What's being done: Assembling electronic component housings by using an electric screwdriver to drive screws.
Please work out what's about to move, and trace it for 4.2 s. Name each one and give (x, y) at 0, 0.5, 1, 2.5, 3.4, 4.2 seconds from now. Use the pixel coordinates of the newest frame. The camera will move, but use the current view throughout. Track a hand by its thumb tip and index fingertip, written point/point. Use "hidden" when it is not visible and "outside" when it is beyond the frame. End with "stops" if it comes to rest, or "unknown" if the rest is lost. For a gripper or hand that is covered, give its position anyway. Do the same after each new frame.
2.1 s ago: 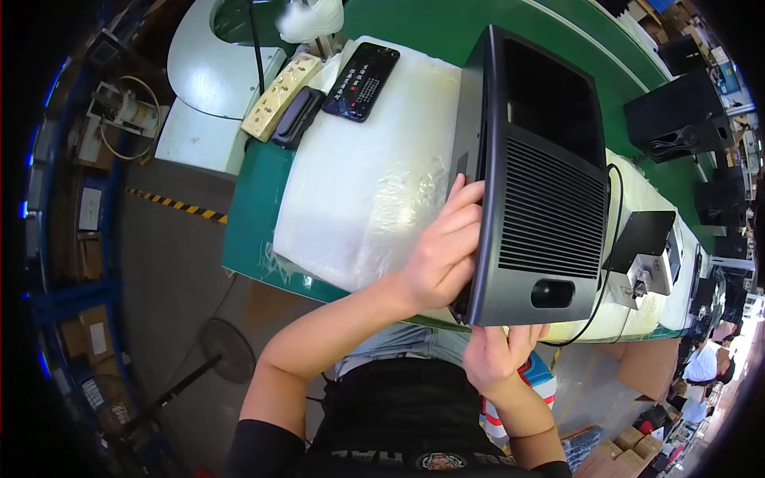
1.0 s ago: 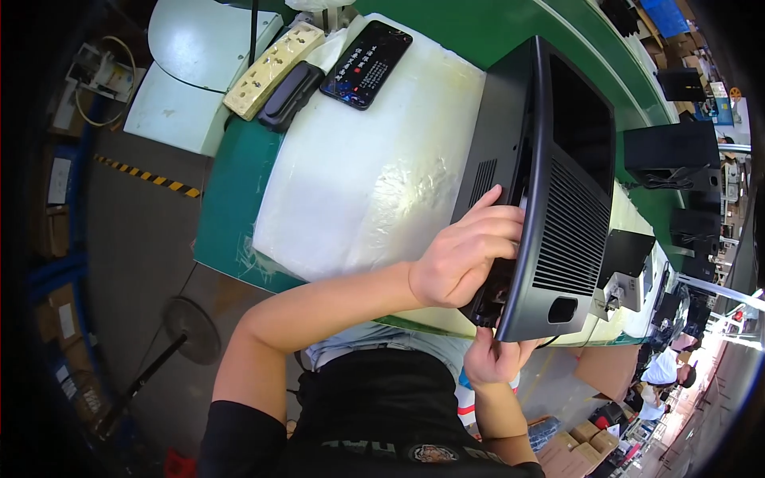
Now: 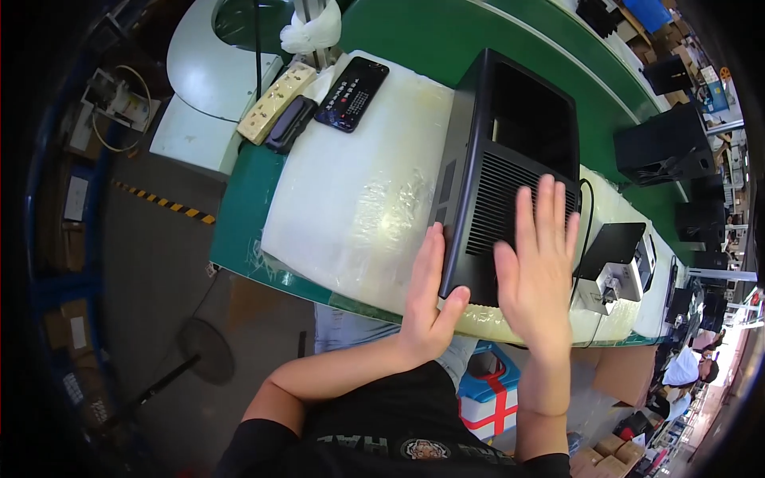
black vented housing with power cord: (508, 179) (493, 177) (513, 173) (504, 204) (532, 219) (544, 228)
black corded electric screwdriver: hidden hidden hidden (565, 216) (672, 320) (749, 203)
left hand: (463, 291)/(438, 233) (465, 300)/(436, 237) (512, 214)/(502, 156) (521, 136)/(499, 93) (477, 232)/(464, 194) (514, 253)/(513, 177)
right hand: (511, 242)/(528, 187) (546, 231)/(558, 194) (560, 215)/(572, 181) (556, 244)/(565, 247) (671, 306)/(682, 312) unknown

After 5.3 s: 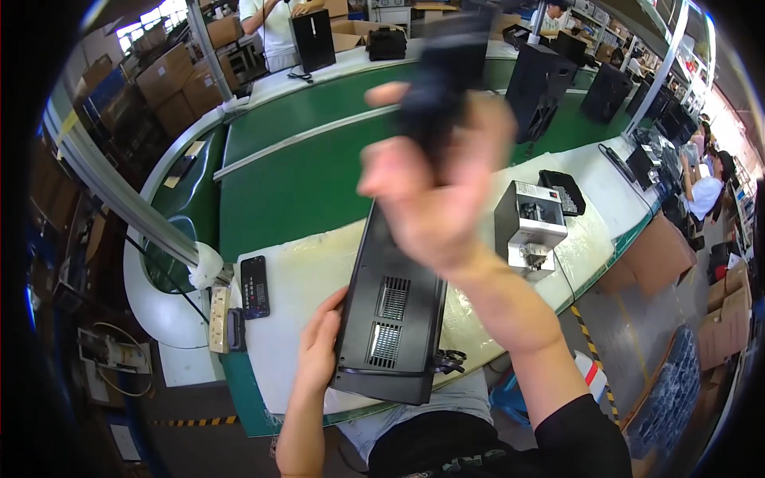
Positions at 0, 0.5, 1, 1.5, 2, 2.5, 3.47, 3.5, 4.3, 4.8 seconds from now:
black vented housing with power cord: (392, 305) (391, 286) (388, 300) (376, 301) (394, 334) (396, 290) (378, 301) stops
black corded electric screwdriver: (436, 96) (592, 228) (538, 299) (287, 349) (312, 304) (604, 205) (391, 347) (390, 347) (381, 360) (340, 390)
left hand: (343, 317)/(341, 290) (345, 379)/(317, 347) (368, 373)/(335, 343) (379, 370)/(342, 340) (383, 371)/(353, 344) (356, 379)/(326, 346) (384, 368)/(344, 338) (384, 368)/(344, 338) (349, 368)/(345, 339) (343, 370)/(346, 339)
right hand: (394, 147)/(439, 90) (591, 226)/(617, 212) (667, 303)/(556, 162) (255, 413)/(281, 265) (280, 379)/(276, 285) (608, 194)/(631, 180) (413, 419)/(383, 214) (399, 408)/(379, 214) (400, 455)/(364, 237) (348, 459)/(313, 284)

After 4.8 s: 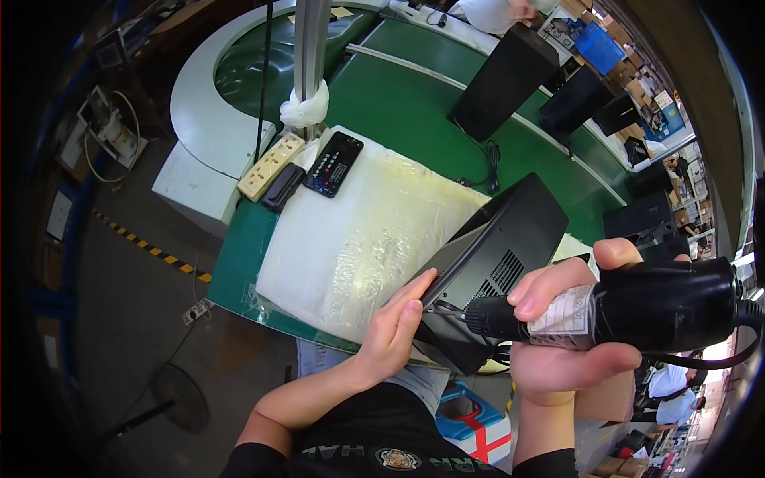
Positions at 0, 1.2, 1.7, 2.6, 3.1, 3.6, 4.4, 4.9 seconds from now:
black vented housing with power cord: (491, 268) (470, 256) (565, 189) (556, 200) (549, 199) (501, 192) (477, 228) (462, 228)
black corded electric screwdriver: (600, 313) (655, 330) (619, 313) (702, 52) (661, 21) (718, 158) (616, 310) (660, 204)
left hand: (415, 301)/(429, 275) (523, 196)/(515, 201) (559, 232)/(551, 202) (519, 165)/(511, 109) (522, 164)/(495, 105) (457, 191)/(451, 148) (484, 249)/(506, 214) (420, 280)/(417, 233)
right hand: (629, 361)/(589, 226) (663, 330)/(672, 330) (614, 312)/(630, 310) unknown

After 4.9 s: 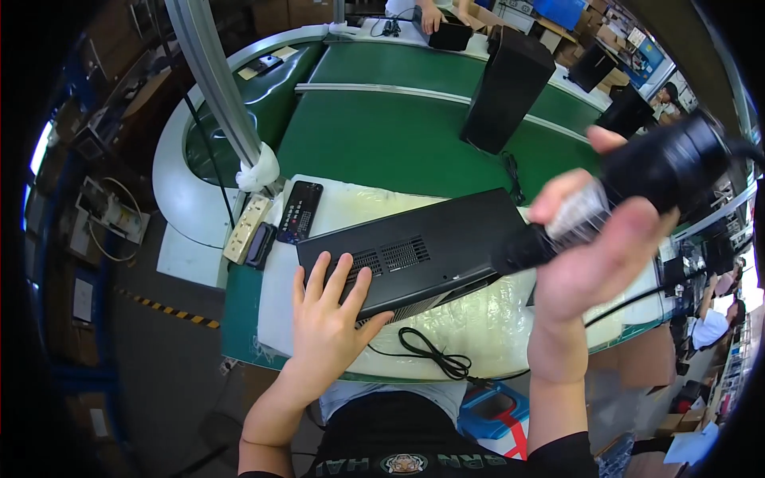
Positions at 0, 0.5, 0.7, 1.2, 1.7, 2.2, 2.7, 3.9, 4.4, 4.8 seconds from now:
black vented housing with power cord: (412, 257) (412, 260) (412, 263) (408, 260) (435, 254) (451, 259) (446, 258) (449, 246) (509, 119) (514, 107)
black corded electric screwdriver: (610, 197) (542, 186) (550, 204) (570, 233) (636, 313) (621, 325) (483, 303) (656, 293) (610, 281) (625, 272)
left hand: (383, 315)/(366, 274) (389, 325)/(373, 288) (386, 327)/(372, 289) (376, 332)/(365, 291) (374, 329)/(348, 285) (393, 331)/(376, 291) (399, 330)/(382, 293) (380, 304)/(350, 269) (428, 70)/(468, 40) (494, 51)/(500, 47)
right hand: (661, 215)/(625, 139) (560, 206)/(556, 143) (563, 234)/(561, 158) (595, 268)/(583, 186) (642, 312)/(662, 312) (661, 336)/(645, 275) (470, 369)/(456, 198) (707, 304)/(681, 219) (631, 290)/(616, 261) (638, 282)/(628, 259)

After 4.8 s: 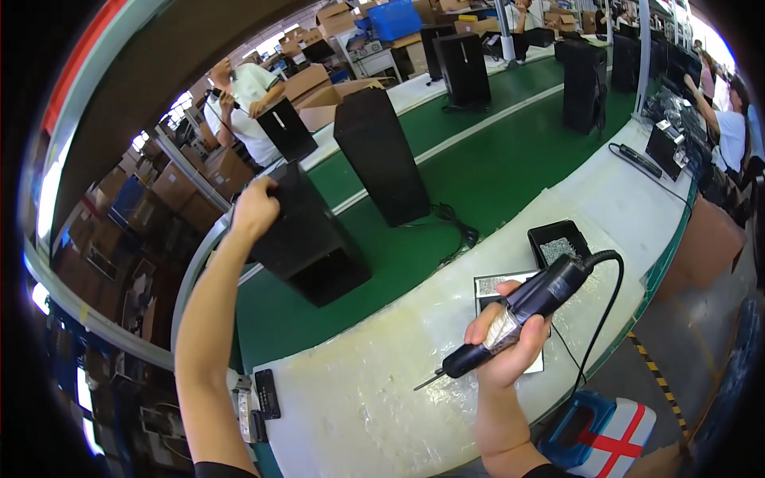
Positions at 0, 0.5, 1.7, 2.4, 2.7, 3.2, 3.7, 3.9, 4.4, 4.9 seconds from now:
black vented housing with power cord: (382, 155) (376, 156) (368, 449) (371, 459) (375, 456) (367, 458) (361, 454) (357, 453) (367, 453) (373, 460)
black corded electric screwdriver: (516, 315) (528, 308) (542, 356) (260, 434) (263, 428) (254, 420) (266, 400) (513, 407) (509, 416) (208, 475)
left hand: (268, 195)/(274, 182) (338, 100)/(344, 109) (279, 463)/(295, 462) (339, 440)/(330, 396) (353, 441)/(350, 398) (347, 441)/(346, 399) (340, 443)/(333, 403) (303, 468)/(291, 433) outside/(285, 449) outside/(291, 449)
right hand: (542, 317)/(521, 286) (544, 318)/(529, 286) (547, 368)/(597, 326) (229, 474)/(238, 396) (239, 456)/(247, 384) (244, 449)/(262, 377) (271, 443)/(293, 369) (493, 428)/(587, 363) (512, 430)/(535, 359) outside/(201, 422)

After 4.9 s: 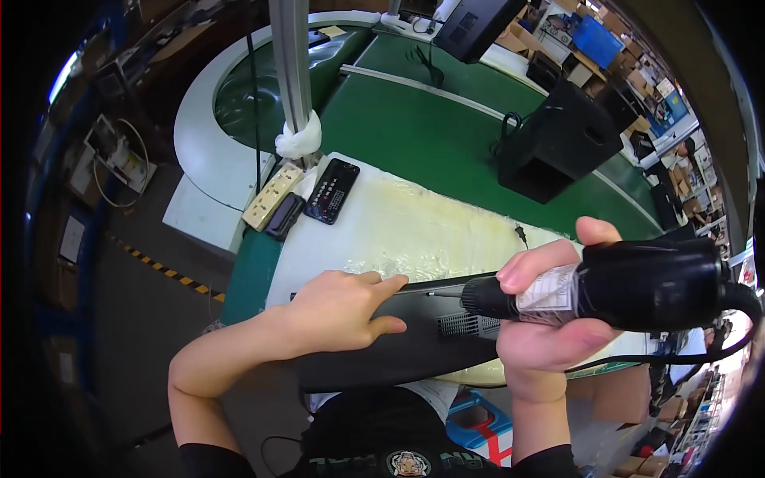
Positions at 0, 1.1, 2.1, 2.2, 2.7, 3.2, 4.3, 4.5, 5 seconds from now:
black vented housing with power cord: (412, 335) (427, 321) (583, 344) (581, 343) (569, 335) (560, 343) (460, 294) (455, 292) (445, 305)
black corded electric screwdriver: (586, 290) (677, 329) (739, 317) (748, 314) hidden (759, 268) (668, 329) (650, 252) (585, 203)
left hand: (400, 327)/(399, 278) (332, 271)/(348, 274) (611, 328)/(612, 267) (611, 329)/(612, 269) (605, 314)/(601, 261) (598, 323)/(601, 268) (503, 239)/(485, 243) (455, 280)/(444, 251) (456, 289)/(438, 260)
right hand: (610, 329)/(587, 212) (703, 351)/(702, 282) unknown

